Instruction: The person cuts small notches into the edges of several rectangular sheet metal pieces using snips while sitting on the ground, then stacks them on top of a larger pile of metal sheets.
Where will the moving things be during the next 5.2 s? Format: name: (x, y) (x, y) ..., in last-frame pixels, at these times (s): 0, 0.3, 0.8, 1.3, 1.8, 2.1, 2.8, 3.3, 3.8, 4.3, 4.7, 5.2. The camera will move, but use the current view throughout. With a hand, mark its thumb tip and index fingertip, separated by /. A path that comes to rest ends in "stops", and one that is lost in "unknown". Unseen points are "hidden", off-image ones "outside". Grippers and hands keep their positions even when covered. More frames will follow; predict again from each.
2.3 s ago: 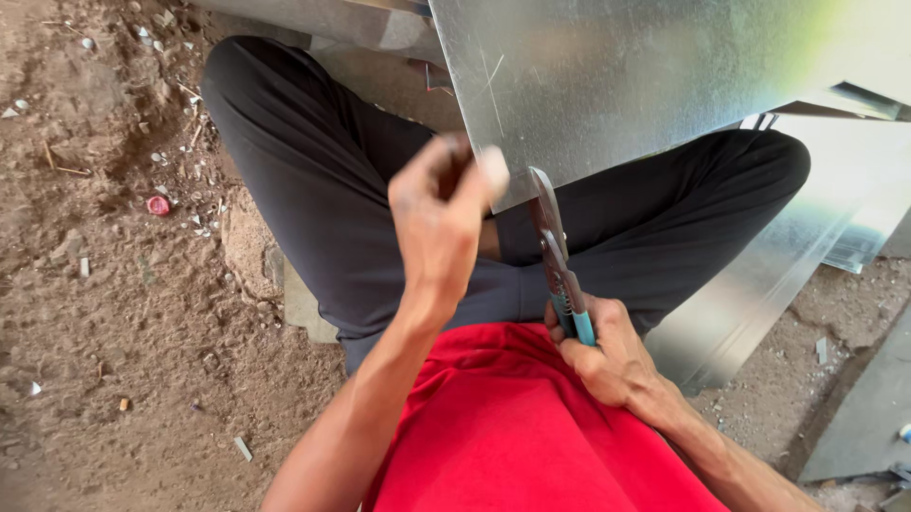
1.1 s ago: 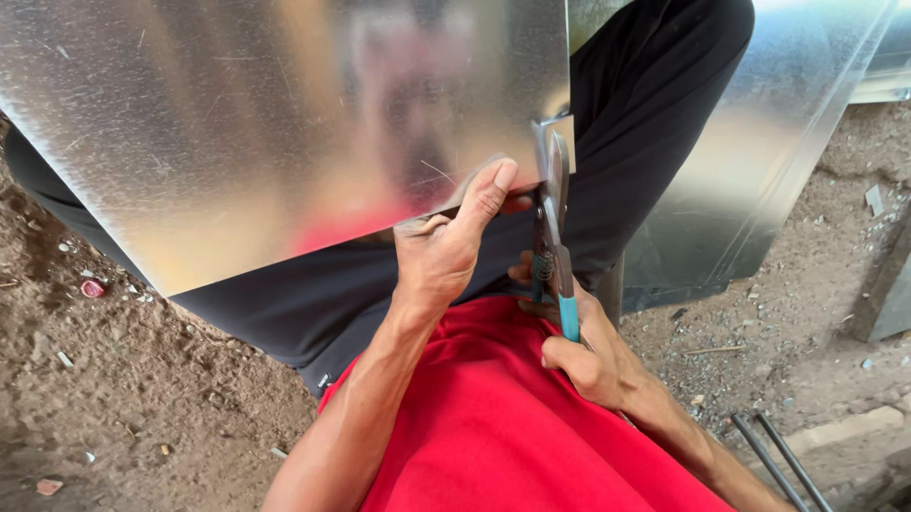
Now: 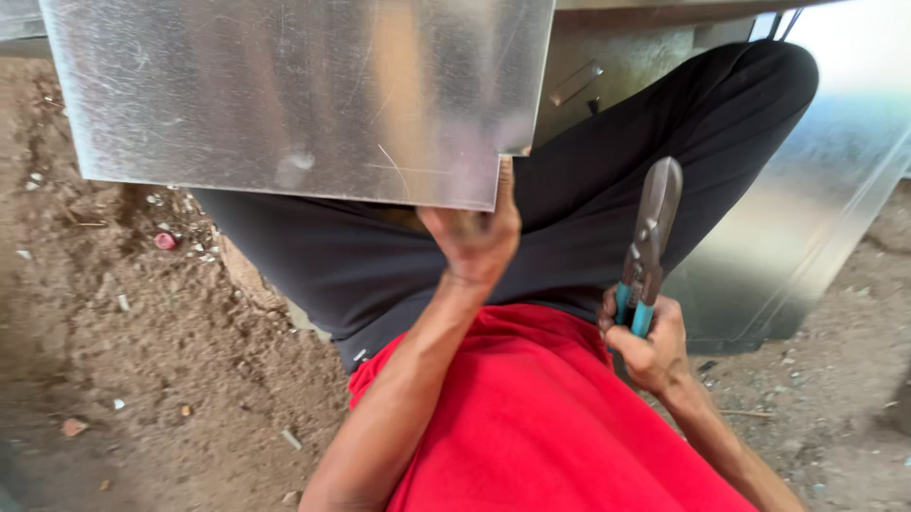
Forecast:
tin snips with teal handles: (645, 249) (657, 251) (658, 235) (650, 233) (525, 234) (493, 224) (566, 248) (613, 229) (622, 255) (612, 223) (520, 238) (500, 226)
rectangular metal sheet: (299, 85) (368, 70) (530, 39) (500, 62) (360, 83) (315, 98) (332, 97) (374, 39) (379, 32) (428, 42) (525, 23) (504, 38)
left hand: (505, 155)/(489, 152) (456, 186)/(462, 174) (664, 157)/(663, 139) (647, 156)/(648, 140) (379, 224)/(326, 174) (370, 237)/(315, 180) (488, 212)/(479, 181) (582, 132)/(576, 128) (507, 230)/(491, 178) (275, 178)/(275, 174) (377, 185)/(376, 168) (376, 191)/(328, 210)
right hand: (614, 329)/(608, 317) (620, 332)/(605, 312) (625, 314)/(612, 283) (615, 317)/(601, 302) (599, 322)/(537, 255) (564, 312)/(507, 241) (576, 327)/(571, 314) (615, 322)/(616, 310) (625, 325)/(616, 314) (613, 302)/(607, 298) (574, 331)/(530, 282) (546, 299)/(529, 279)

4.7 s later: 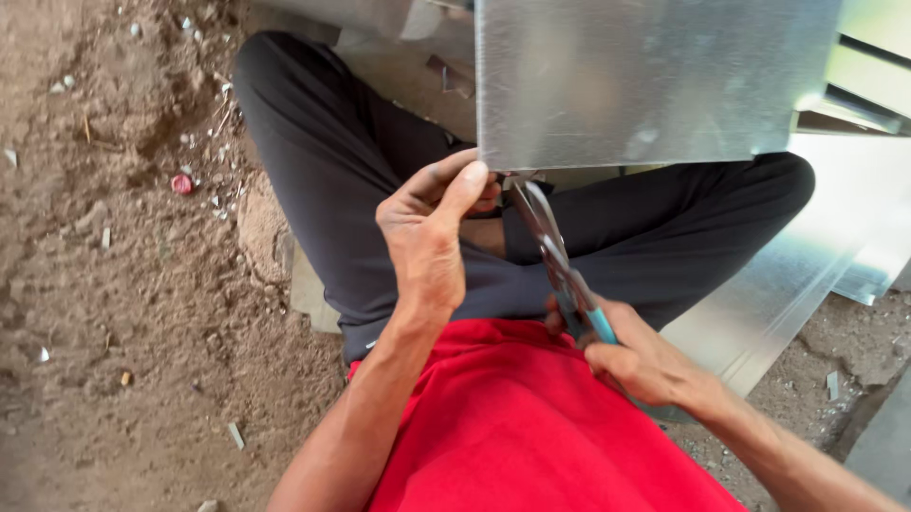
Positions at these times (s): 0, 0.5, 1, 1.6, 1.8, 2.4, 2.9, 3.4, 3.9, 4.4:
tin snips with teal handles: (558, 263) (546, 246) (586, 286) (596, 274) (563, 239) (555, 199) (608, 268) (623, 311) (625, 293) (612, 292)
rectangular metal sheet: (648, 74) (636, 79) (724, 18) (677, 16) (661, 18) (601, 24) (642, 21) (678, 87) (743, 138) (722, 155)
left hand: (477, 171)/(477, 157) (479, 176)/(417, 184) (578, 50)/(568, 109) (470, 137)/(485, 138) (442, 168)/(436, 153) (431, 174)/(386, 184) outside/(428, 42) (671, 193)/(664, 210) (637, 199)/(637, 202) (642, 181)/(634, 184)
right hand: (597, 358)/(555, 307) (581, 322)/(563, 302) (605, 362)/(601, 351) (620, 337)/(609, 333) (617, 312)/(579, 275) (606, 249)/(596, 241) (639, 330)/(637, 324) (625, 367)/(623, 364) (611, 372)/(599, 344) (603, 358)/(597, 349)

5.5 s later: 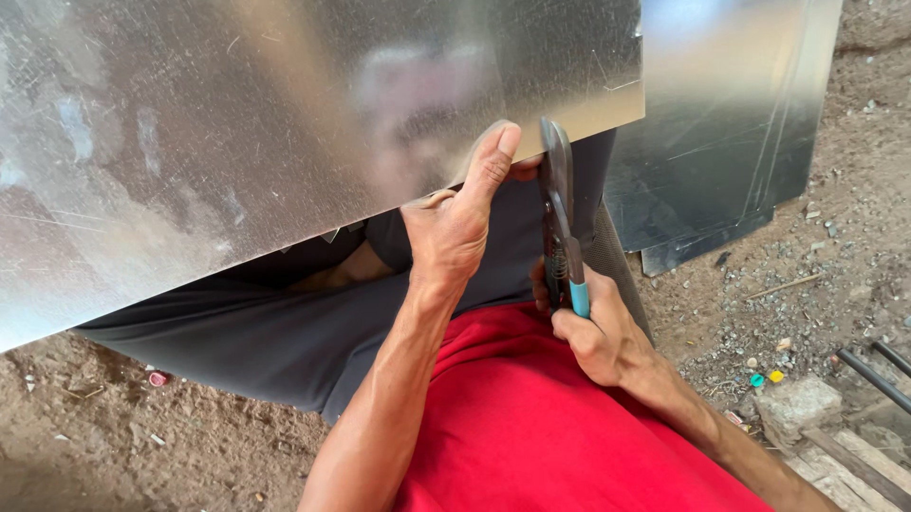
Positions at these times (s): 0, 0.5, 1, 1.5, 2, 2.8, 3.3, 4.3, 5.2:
tin snips with teal handles: (561, 225) (551, 256) (467, 275) (456, 276) (446, 285) (466, 271) (565, 229) (571, 192) (557, 214)
rectangular metal sheet: (285, 114) (243, 148) (224, 221) (224, 214) (237, 202) (148, 219) (51, 156) (289, 47) (267, 78)
left hand: (512, 145)/(508, 124) (455, 157)/(448, 139) (309, 300)/(311, 288) (309, 312)/(316, 305) (333, 316)/(342, 312) (293, 327)/(265, 319) (396, 195)/(370, 164) (543, 146)/(534, 125) (530, 157)/(467, 96)
right hand: (563, 321)/(541, 286) (563, 333)/(549, 324) (546, 359)/(476, 290) (534, 363)/(472, 296) (510, 361)/(480, 329) (524, 331)/(514, 317) (566, 317)/(548, 298) (551, 280)/(538, 276) (575, 304)/(557, 281)

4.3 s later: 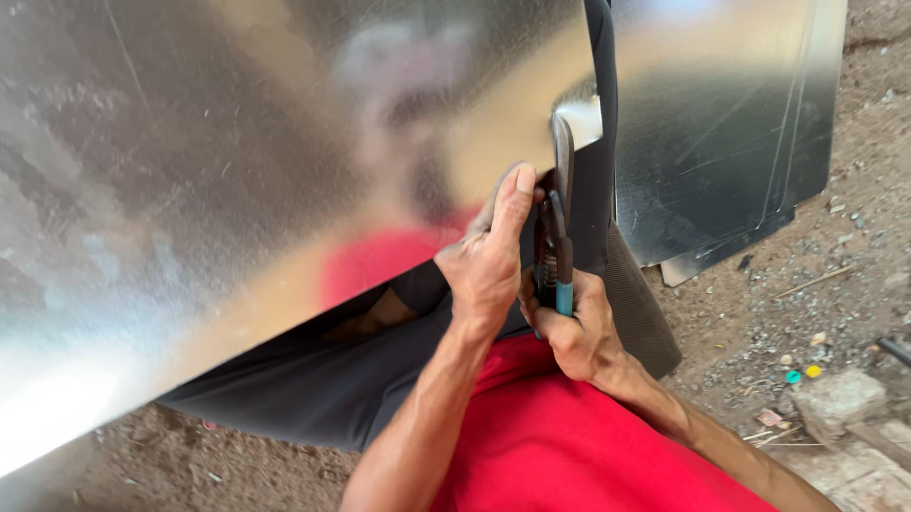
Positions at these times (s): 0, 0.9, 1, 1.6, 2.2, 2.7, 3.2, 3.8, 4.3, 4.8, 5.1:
tin snips with teal handles: (559, 228) (550, 248) (554, 248) (593, 256) (501, 286) (472, 285) (529, 297) (488, 291) (501, 269) (523, 334) (546, 399)
rectangular metal sheet: (270, 156) (270, 167) (272, 167) (234, 136) (331, 90) (350, 96) (257, 130) (759, 90) (697, 63) (709, 37) (709, 37)
left hand: (524, 191)/(515, 169) (502, 215)/(440, 162) (513, 212)/(473, 174) (521, 179)/(489, 156) (342, 325)/(323, 291) (337, 335)/(297, 305) (269, 380)/(177, 322) (674, 277)/(642, 157) (667, 270)/(657, 220) (464, 282)/(507, 313) (497, 368)/(515, 384)
right hand: (547, 314)/(535, 311) (574, 335)/(555, 313) (571, 325)/(562, 316) (618, 323)/(604, 315) (562, 355)/(520, 299) (538, 353)/(509, 308) (588, 345)/(575, 332) (538, 354)/(542, 343) (533, 338)/(530, 323) (580, 439)/(594, 428) (575, 376)/(564, 365)

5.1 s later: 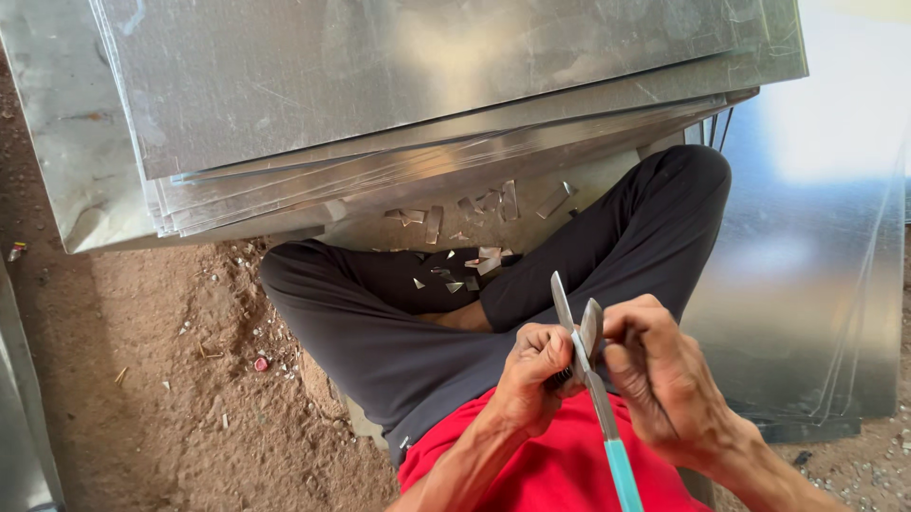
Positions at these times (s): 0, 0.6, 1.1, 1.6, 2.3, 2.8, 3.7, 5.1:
tin snips with teal handles: (588, 373) (579, 369) (512, 295) (512, 288) (496, 269) (507, 318) (463, 323) (556, 319)
rectangular metal sheet: (413, 64) (413, 64) (413, 64) (377, 59) (387, 64) (397, 122) (403, 175) (388, 223)
left hand: (557, 337)/(559, 371) (542, 336)/(564, 367) (475, 271)/(518, 274) (156, 198)/(148, 221) (294, 129)/(228, 94) (344, 272)/(359, 276) (316, 231)/(338, 272) (504, 271)/(506, 259)
right hand: (620, 350)/(616, 334) (578, 343)/(579, 335) (548, 380)/(508, 315) (532, 353)/(523, 341) (530, 341)/(515, 337) (535, 382)/(509, 356) (489, 382)/(486, 379) (543, 391)/(533, 366)

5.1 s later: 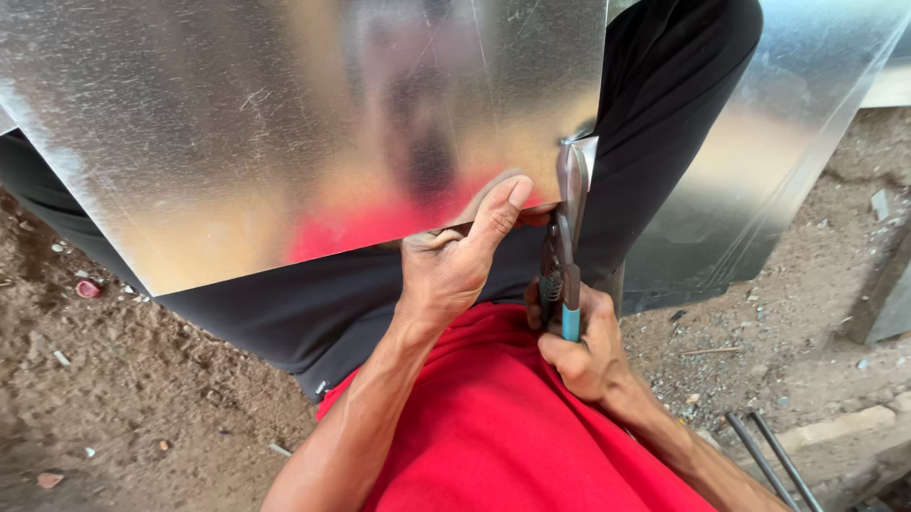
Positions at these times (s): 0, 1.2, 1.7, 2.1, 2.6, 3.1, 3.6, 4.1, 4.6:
tin snips with teal handles: (565, 249) (617, 256) (620, 233) (574, 273) (435, 254) (454, 236) (567, 266) (567, 265) (459, 271)
rectangular metal sheet: (313, 114) (431, 66) (441, 73) (326, 129) (212, 159) (235, 143) (281, 119) (281, 136) (441, 122)
left hand: (515, 201)/(511, 176) (598, 173)/(592, 146) (620, 159)/(620, 137) (472, 203)/(473, 174) (277, 300)/(206, 239) (296, 301)/(240, 226) (446, 256)/(428, 232) (208, 234)/(202, 231) (327, 256)/(304, 238)
right hand: (551, 341)/(534, 307) (585, 345)/(560, 299) (587, 320)/(575, 307) (583, 362)/(570, 345) (518, 337)/(446, 253) (531, 311)/(507, 282) (592, 341)/(587, 332) (585, 330)/(577, 321) (524, 362)/(478, 307)

